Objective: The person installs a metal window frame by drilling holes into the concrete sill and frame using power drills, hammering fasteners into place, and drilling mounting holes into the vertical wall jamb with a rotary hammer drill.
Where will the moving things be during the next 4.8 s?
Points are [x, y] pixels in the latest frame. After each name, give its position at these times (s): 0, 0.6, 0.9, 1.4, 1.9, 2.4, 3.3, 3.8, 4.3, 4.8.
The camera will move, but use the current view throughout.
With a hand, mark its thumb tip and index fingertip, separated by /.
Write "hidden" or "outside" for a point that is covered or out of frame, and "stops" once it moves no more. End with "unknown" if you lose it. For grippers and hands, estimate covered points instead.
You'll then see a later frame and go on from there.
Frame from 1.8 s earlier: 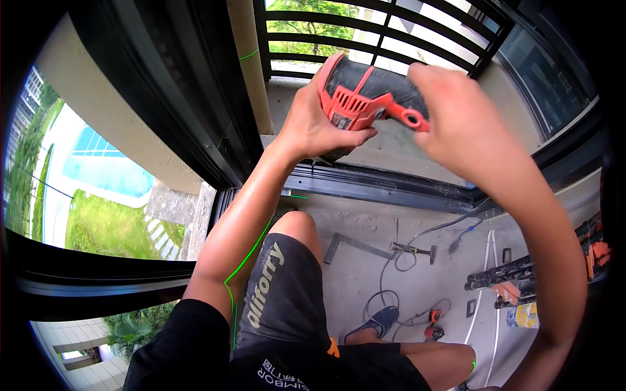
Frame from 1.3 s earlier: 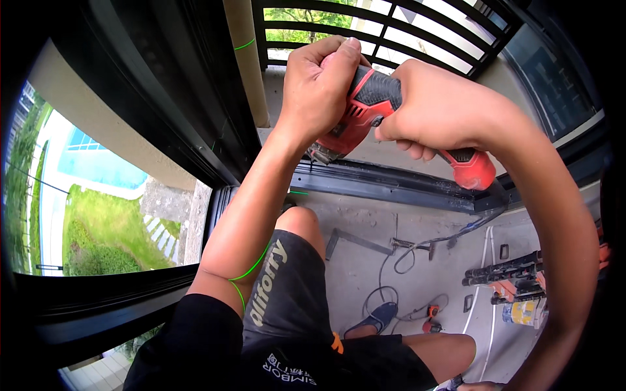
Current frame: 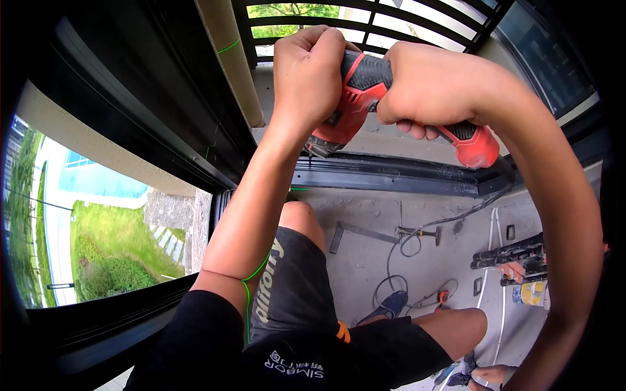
red and black corded rotary hammer drill: [350, 108] [348, 119] [349, 122] [354, 124] [352, 128] [351, 129] [339, 137] [333, 130] [337, 131] [340, 133]
left hand: [337, 38]/[355, 56] [336, 45]/[352, 66] [337, 48]/[354, 69] [354, 39]/[362, 71] [341, 47]/[353, 76] [342, 49]/[354, 74] [331, 51]/[343, 67] [320, 56]/[333, 69] [320, 57]/[332, 74] [324, 57]/[335, 75]
right hand: [396, 118]/[404, 113] [393, 131]/[401, 126] [394, 134]/[401, 127] [390, 132]/[403, 118] [393, 126]/[422, 149] [398, 125]/[424, 145] [381, 132]/[398, 145] unknown

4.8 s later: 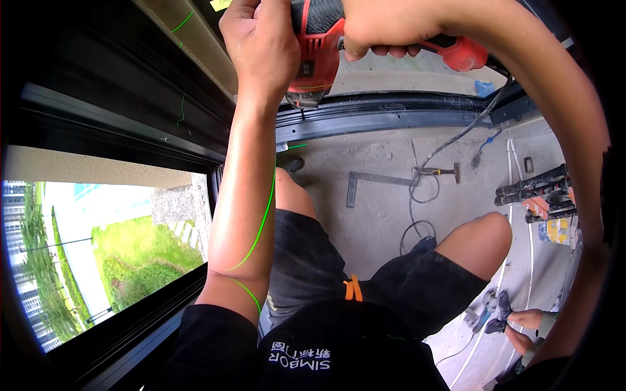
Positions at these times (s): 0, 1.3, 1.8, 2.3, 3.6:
red and black corded rotary hammer drill: [317, 59] [322, 58] [325, 76] [328, 86] [310, 52]
left hand: outside/[294, 1] outside/[299, 3] outside/[307, 2] outside/[296, 10] outside

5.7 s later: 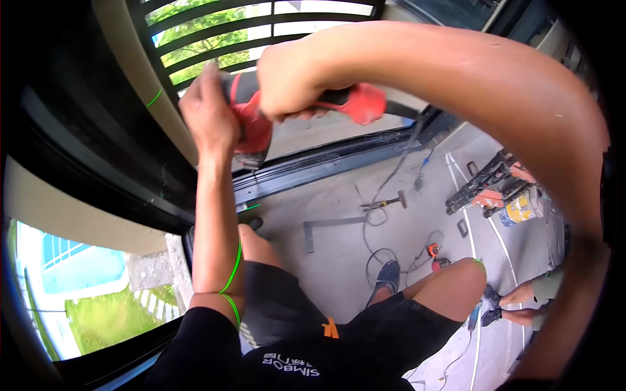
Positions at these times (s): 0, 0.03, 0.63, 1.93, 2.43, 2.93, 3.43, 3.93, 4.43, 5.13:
red and black corded rotary hammer drill: [253, 122] [253, 120] [436, 144] [378, 193] stops
long metal anchor screw: hidden hidden hidden hidden hidden hidden [475, 295] [441, 212] [413, 214] [375, 213]
left hand: [209, 67]/[235, 84] [208, 62]/[235, 81] [311, 67]/[309, 70] [305, 158]/[303, 136] [295, 159]/[301, 131] [293, 159]/[302, 129] [314, 167]/[323, 137] [428, 221]/[430, 233] [398, 226]/[401, 227] [374, 225]/[372, 221]
right hand: [286, 120]/[298, 122] [290, 117]/[304, 118] [486, 154]/[489, 138] [479, 225]/[476, 229] [459, 328]/[459, 328] [457, 324]/[457, 326] [481, 297]/[480, 300] [457, 209]/[453, 205] [428, 204]/[427, 205] [371, 198]/[388, 215]

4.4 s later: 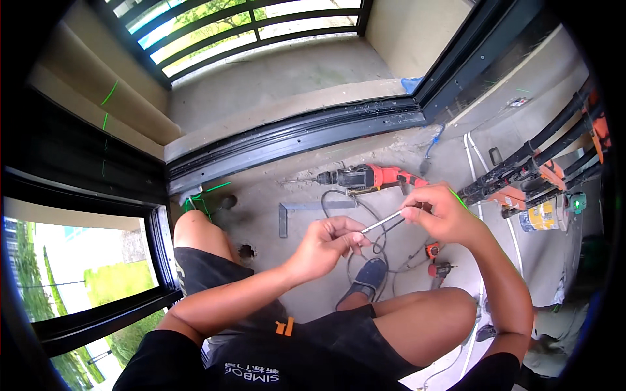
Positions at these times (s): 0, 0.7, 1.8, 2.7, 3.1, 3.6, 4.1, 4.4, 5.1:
hammer with yellow and black handle: [377, 189] hidden [387, 195] [326, 240] [307, 224] [269, 219] [214, 169] [213, 168] [204, 172]
long metal anchor screw: [383, 221] [332, 213] [196, 160] [211, 150] [212, 150] [214, 151] [217, 148] [214, 154] [214, 154]
left hand: [361, 235]/[368, 234] [330, 228]/[329, 222] [184, 152]/[181, 146] [212, 149]/[210, 144] [212, 146]/[212, 141] [213, 147]/[214, 141] [218, 153]/[215, 148] [203, 155]/[200, 146] [191, 161]/[188, 150]
right hand: [406, 211]/[407, 212] [327, 193]/[348, 218] [376, 194]/[375, 201] [339, 263]/[342, 261] [316, 252]/[327, 234] [290, 240]/[295, 241] [234, 180]/[245, 179] [237, 176]/[245, 180] [235, 184]/[240, 184]

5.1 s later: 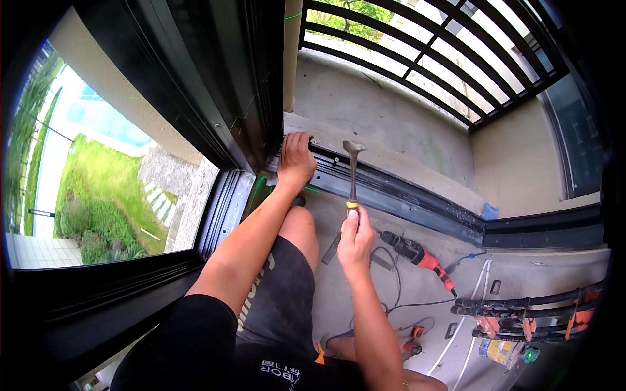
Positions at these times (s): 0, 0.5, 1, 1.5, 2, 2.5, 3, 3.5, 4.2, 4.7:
hammer with yellow and black handle: [353, 194] [359, 218] [343, 193] [343, 196] [331, 216] [399, 297] [423, 288] stops
red and black cordless impact driver: [412, 349] [412, 349] [412, 349] [412, 349] [412, 349] [412, 349] [414, 351] [424, 366] [402, 198] [376, 180]
left hand: [308, 148]/[312, 136] [309, 147]/[313, 138] [309, 148]/[314, 137] [310, 147]/[314, 137] [300, 143]/[306, 135] [301, 139]/[305, 129] [284, 135]/[289, 124] [303, 140]/[304, 134] [310, 147]/[314, 138] [314, 148]/[317, 138]
right hand: [353, 211]/[349, 211] [344, 222]/[345, 225] [339, 205]/[336, 214] [337, 204]/[336, 215] [330, 227]/[333, 232] [379, 298]/[377, 304] [397, 347]/[403, 357] [415, 348]/[416, 351] [393, 199]/[395, 191] [370, 182]/[374, 180]

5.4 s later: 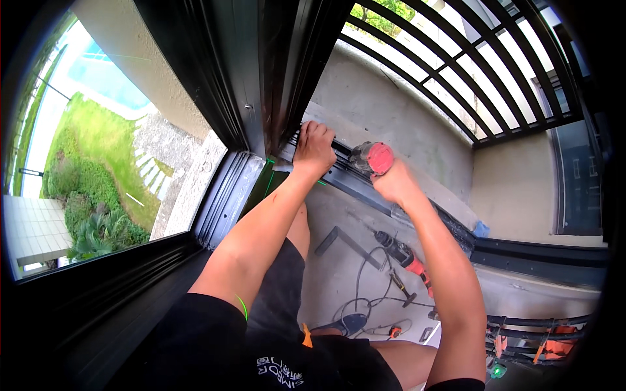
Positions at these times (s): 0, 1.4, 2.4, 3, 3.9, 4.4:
red and black cordless impact driver: [378, 168] [403, 345] [394, 351] stops
left hand: [327, 143]/[330, 137] [297, 113]/[298, 103] [315, 114]/[305, 102] [322, 142]/[318, 126] [375, 190]/[375, 162] [404, 209]/[409, 180]
right hand: [376, 174]/[381, 172] [395, 343]/[400, 341] [327, 386]/[347, 383] [456, 303]/[462, 296] [558, 246]/[568, 239] [560, 248]/[570, 245]

